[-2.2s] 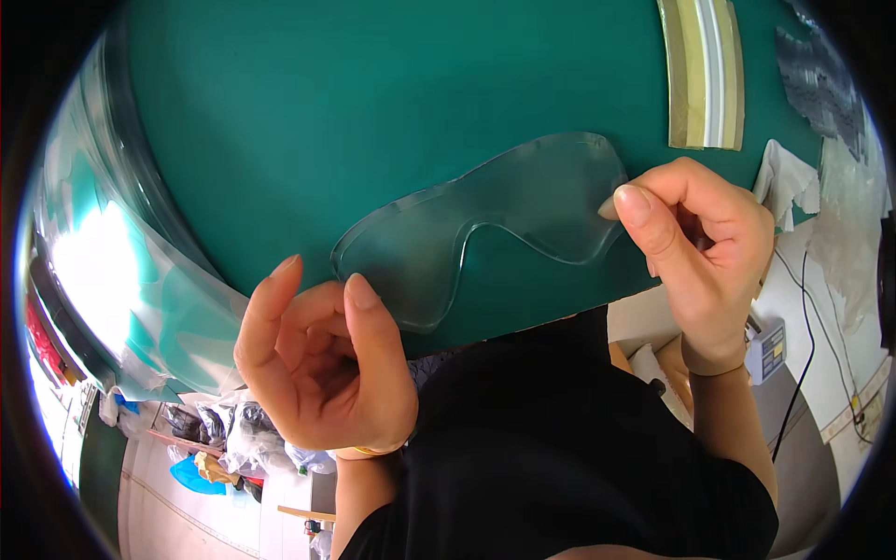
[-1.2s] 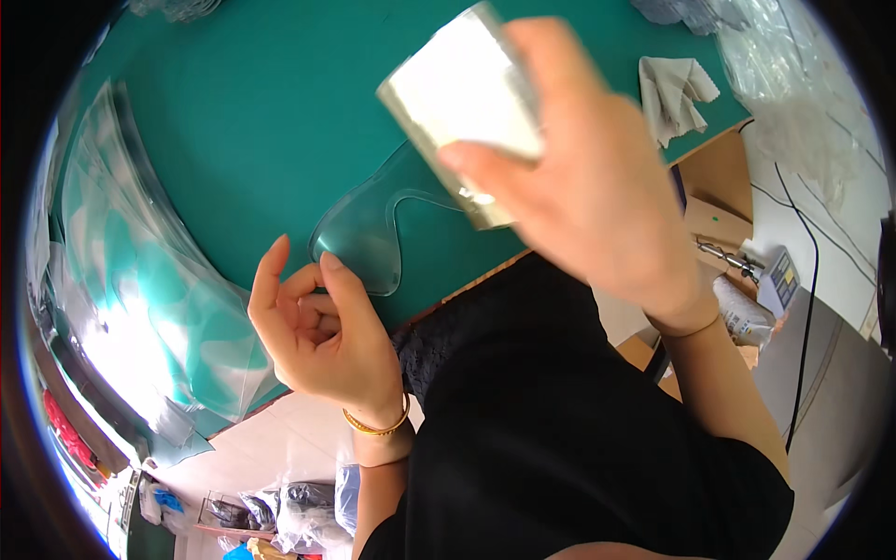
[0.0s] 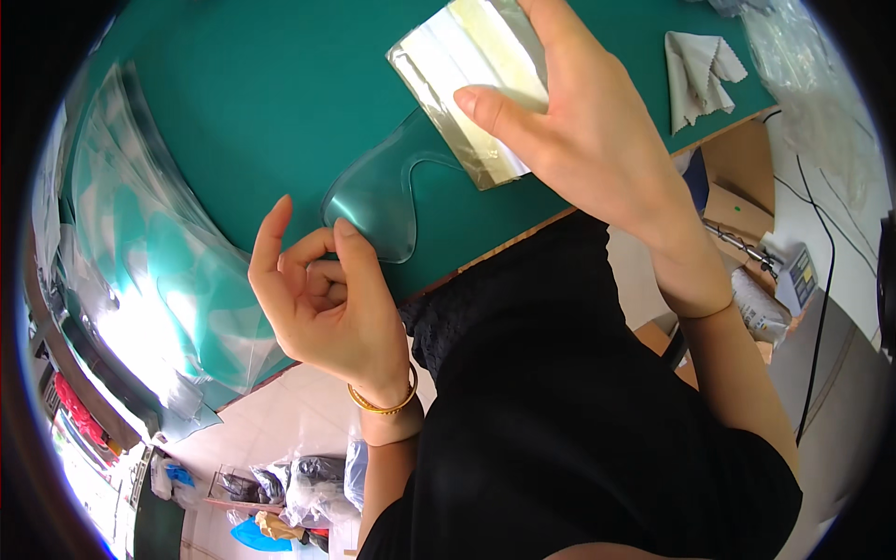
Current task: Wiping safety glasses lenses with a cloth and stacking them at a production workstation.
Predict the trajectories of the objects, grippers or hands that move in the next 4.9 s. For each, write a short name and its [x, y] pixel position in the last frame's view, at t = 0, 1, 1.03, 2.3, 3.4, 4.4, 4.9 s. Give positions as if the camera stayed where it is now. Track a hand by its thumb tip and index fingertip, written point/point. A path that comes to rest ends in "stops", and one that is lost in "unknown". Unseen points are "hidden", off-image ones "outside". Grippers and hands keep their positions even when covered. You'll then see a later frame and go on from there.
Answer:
gold and silver squeegee card: [473, 87] [393, 84] [385, 97] [343, 162] outside stops
white wiping cloth: [701, 76] [701, 76] [701, 76] [701, 76] [701, 76] [682, 71] [388, 175]
lens-shaped protective film: [409, 146] [382, 183] [376, 187] [359, 237] hidden hidden hidden
left hand: [344, 225]/[284, 206] [342, 236]/[265, 221] [341, 235]/[265, 219] [263, 311]/[205, 275] unknown
right hand: [477, 87]/[517, 33] [393, 108]/[412, 39] [395, 107]/[414, 36] [359, 188]/[362, 106] unknown

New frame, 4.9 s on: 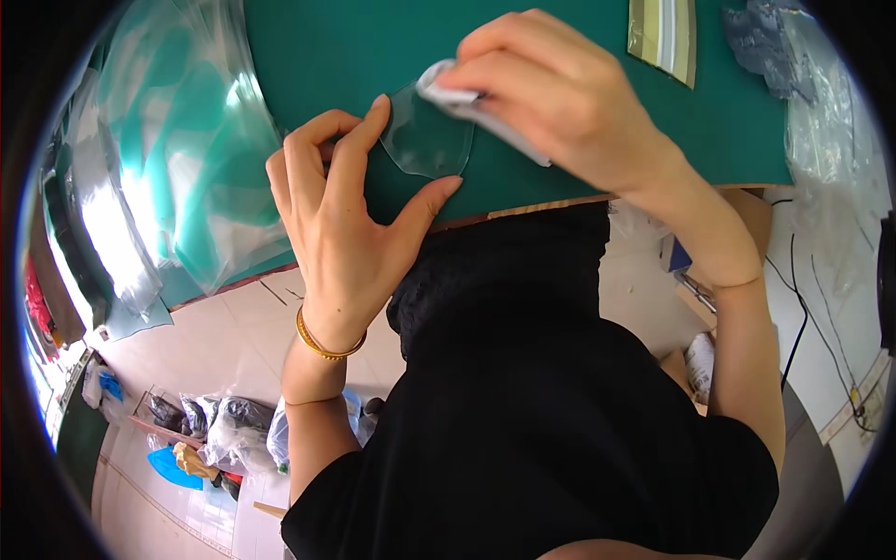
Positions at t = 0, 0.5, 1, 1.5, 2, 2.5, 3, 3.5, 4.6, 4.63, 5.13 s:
white wiping cloth: [469, 101] [447, 123] [548, 110] [727, 127] [744, 115] stops
lens-shaped protective film: hidden hidden hidden hidden [205, 216] [205, 216] [194, 240] hidden [582, 256] [582, 253] [491, 98]
left hand: [431, 186]/[390, 111] [432, 187]/[392, 109] [435, 181]/[388, 104] [393, 207]/[337, 144] [190, 296]/[217, 303] [210, 275]/[237, 270] [207, 283]/[223, 277] [195, 305]/[166, 312] [460, 278]/[429, 256] [457, 273]/[427, 253] [394, 164]/[357, 128]
right hand: [475, 121]/[457, 99] [476, 126]/[458, 108] [556, 102]/[551, 84] [741, 112]/[746, 101] [310, 224]/[258, 208] [259, 243]/[233, 229] [205, 255]/[209, 236] unknown

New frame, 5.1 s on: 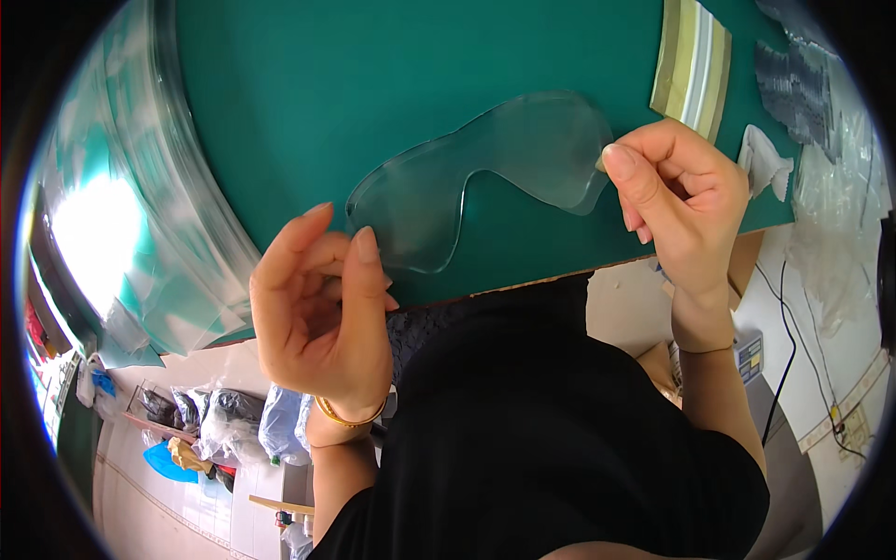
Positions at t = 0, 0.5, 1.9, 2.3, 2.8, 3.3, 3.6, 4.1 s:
gold and silver squeegee card: [692, 67] [692, 67] [706, 93] [644, 105] [597, 109] [586, 101] [569, 95] [597, 106]
lens-shaped protective film: [476, 154] [475, 151] [469, 137] [468, 129] [464, 127] [457, 126] [462, 146] [461, 135]
left hand: [364, 241]/[318, 204] [365, 231]/[309, 194] [366, 206]/[319, 174] [363, 207]/[318, 175] [383, 210]/[331, 174] [359, 222]/[293, 187] [386, 239]/[282, 199] [366, 233]/[273, 198]

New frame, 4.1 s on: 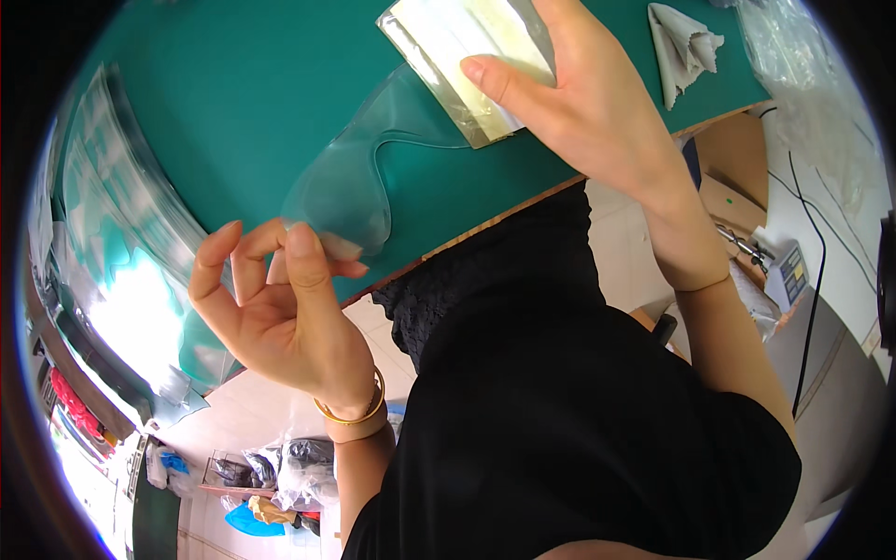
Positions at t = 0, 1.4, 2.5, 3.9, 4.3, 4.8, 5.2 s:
gold and silver squeegee card: [465, 59] [514, 45] hidden [454, 60] [503, 54] [486, 56] [391, 69]
left hand: [299, 226]/[234, 222] [299, 213]/[235, 206] [322, 258]/[238, 269] [306, 220]/[234, 213] [308, 221]/[240, 211] [312, 251]/[200, 260] [309, 223]/[228, 216]
right hand: [479, 58]/outside [480, 73]/outside [452, 120]/[470, 91] [491, 70]/[535, 26] [529, 56]/[566, 31] [510, 69]/[549, 38] [428, 86]/[467, 57]

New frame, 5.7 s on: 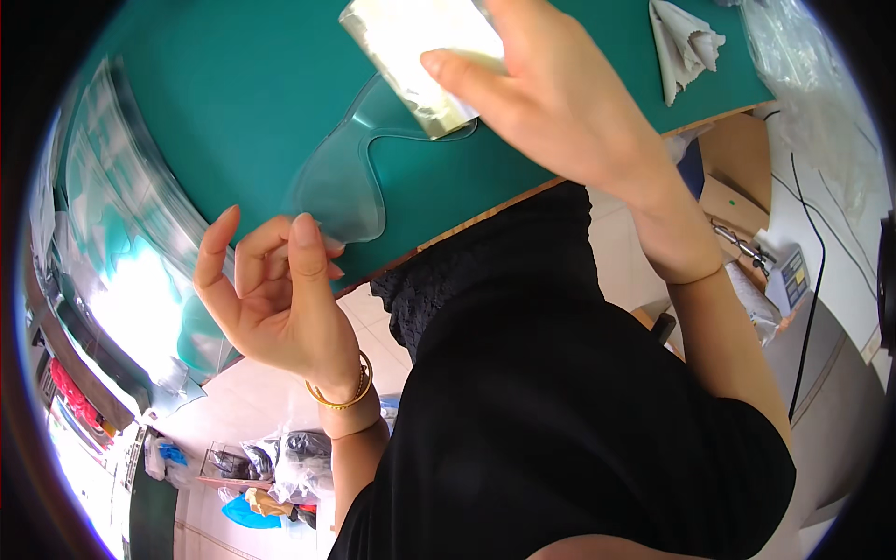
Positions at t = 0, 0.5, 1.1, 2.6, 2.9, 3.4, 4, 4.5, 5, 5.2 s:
clear goggle lens: [363, 126] [363, 126] [404, 152] [356, 153] [356, 153] [356, 153] [397, 84] hidden hidden hidden
gold and silver squeegee card: [423, 49] [362, 76] [405, 42] [389, 87] [351, 118] [319, 139] outside outside stops
lens-shaped protective film: [360, 132] [347, 162] [404, 151] [356, 153] [356, 153] [356, 153] [397, 84] hidden hidden hidden
left hand: [306, 216]/[233, 210] [305, 234]/[250, 217] [327, 221]/[258, 176] [346, 220]/[282, 161] [350, 218]/[285, 163] [340, 224]/[278, 191] [380, 145]/[350, 90] unknown
right hand: [447, 55]/[485, 19] [380, 93]/[407, 49] [415, 46]/[468, 11] [390, 114]/[428, 37] [386, 134]/[414, 93] [352, 167]/[374, 115] outside unknown

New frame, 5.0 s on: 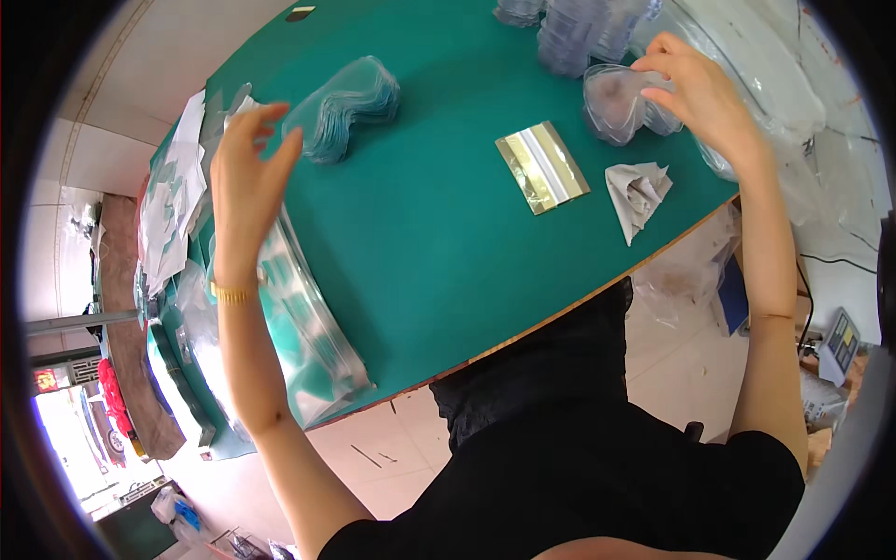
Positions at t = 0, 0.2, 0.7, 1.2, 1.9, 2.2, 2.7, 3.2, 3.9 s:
clear goggle lens: [630, 84] [624, 80] [452, 296] stops
white wiping cloth: [637, 196] [637, 196] [637, 196] [471, 295] [450, 301] [446, 293] [512, 297] [624, 204] [532, 267]
left hand: [298, 138]/[288, 112] [289, 264]/[279, 238] [423, 337]/[394, 289] [446, 346]/[409, 302] [448, 345]/[414, 303] [447, 347]/[412, 303] [448, 351]/[411, 306] [445, 347]/[408, 307] [257, 348]/[257, 352]
right hand: [651, 90]/[645, 67] [650, 77]/[651, 63] [532, 229]/[532, 205] [500, 284]/[480, 273] [471, 301]/[461, 297] [464, 296]/[455, 290] [524, 287]/[520, 281] [636, 190]/[639, 181] [291, 313]/[278, 314]

